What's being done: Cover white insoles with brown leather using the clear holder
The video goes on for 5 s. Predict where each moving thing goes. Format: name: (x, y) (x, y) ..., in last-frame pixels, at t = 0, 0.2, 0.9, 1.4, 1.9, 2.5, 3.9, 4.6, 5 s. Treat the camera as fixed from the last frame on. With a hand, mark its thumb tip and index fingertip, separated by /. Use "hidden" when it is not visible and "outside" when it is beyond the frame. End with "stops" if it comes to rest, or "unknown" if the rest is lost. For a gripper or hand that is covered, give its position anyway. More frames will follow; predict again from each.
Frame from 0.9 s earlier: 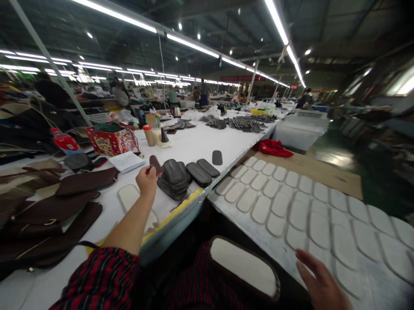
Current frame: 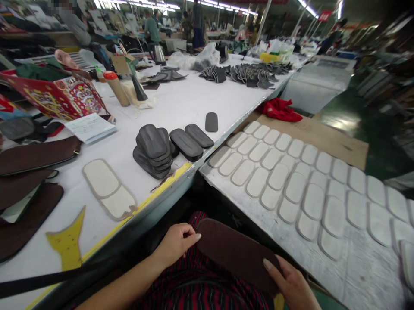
brown oval leather piece: (237, 254) (236, 252) (236, 252) (233, 249) (232, 246) (235, 247) (235, 247) (235, 249) (222, 247)
left hand: (201, 234)/(195, 242) (201, 233)/(195, 241) (200, 231)/(194, 241) (203, 232)/(194, 241) (204, 232)/(193, 243) (244, 279)/(246, 257) (255, 288)/(269, 284) (198, 256)/(195, 233) (209, 266)/(197, 221)
right hand: (266, 259)/(257, 255) (264, 258)/(256, 255) (259, 256)/(255, 258) (260, 256)/(263, 268) (262, 256)/(265, 265) (268, 267)/(276, 281) (278, 274)/(274, 271) (263, 254)/(263, 263) (225, 275)/(235, 236)

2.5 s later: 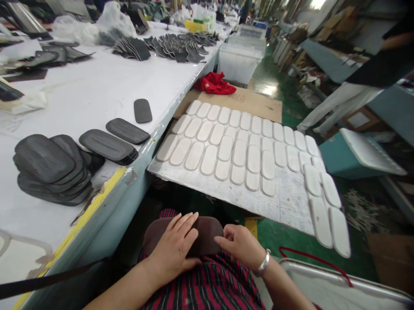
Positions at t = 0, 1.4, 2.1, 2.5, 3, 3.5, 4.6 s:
brown oval leather piece: (186, 236) (186, 236) (187, 237) (173, 243) (178, 243) (176, 245) (186, 238)
left hand: (199, 259)/(198, 239) (209, 261)/(220, 250) (148, 267)/(138, 247) (157, 272)/(143, 231) (149, 281)/(144, 231) (143, 284)/(139, 231) (147, 236)/(155, 230)
right hand: (216, 237)/(225, 244) (227, 237)/(226, 235) (213, 226)/(217, 233) (184, 265)/(185, 226) (159, 263)/(154, 229) (144, 249)/(136, 230) (211, 237)/(211, 224)

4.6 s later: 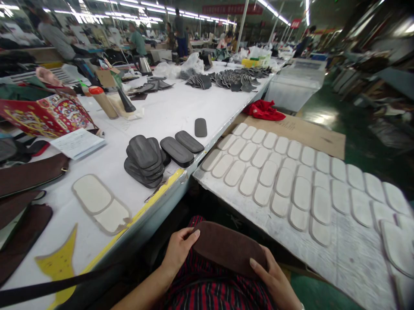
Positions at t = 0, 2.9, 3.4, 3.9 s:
brown leather shell with brass fitting: (25, 237) (25, 237) outside (154, 244)
left hand: (198, 231)/(201, 229) outside unknown

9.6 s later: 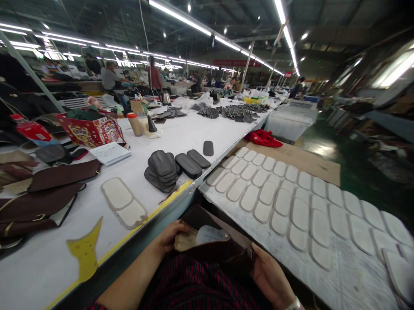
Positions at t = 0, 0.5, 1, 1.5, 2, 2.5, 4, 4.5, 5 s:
brown leather shell with brass fitting: (217, 248) (220, 251) (221, 260) (223, 264) (229, 236) (229, 230) (231, 232) (231, 234) (235, 234)
clear oval holder with metal hinge: (211, 236) (211, 236) (214, 242) (217, 248) (226, 242) (238, 235) (251, 247) (243, 249) (240, 247)
left hand: (190, 229)/(195, 227) (197, 227)/(201, 226) (199, 229)/(203, 231) (202, 229)/(207, 230) (204, 234)/(207, 229) (217, 227)/(220, 231) unknown
right hand: (252, 244)/(242, 242) (241, 255)/(240, 257) unknown

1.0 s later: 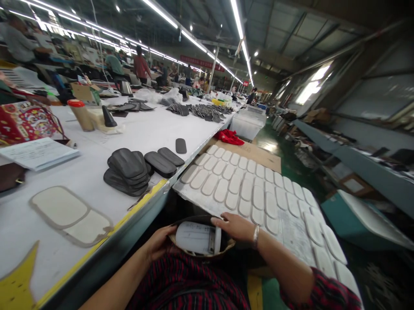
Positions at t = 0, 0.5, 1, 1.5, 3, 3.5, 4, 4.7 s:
brown leather shell with brass fitting: (202, 250) (203, 253) (207, 226) (207, 221) (209, 223) (208, 225) (212, 223) (206, 253)
clear oval holder with metal hinge: (200, 232) (203, 235) (210, 228) (219, 220) (230, 228) (223, 231) (219, 232) (219, 220)
left hand: (178, 227)/(183, 227) (182, 226)/(186, 226) (184, 230)/(186, 225) (196, 221)/(199, 224) unknown

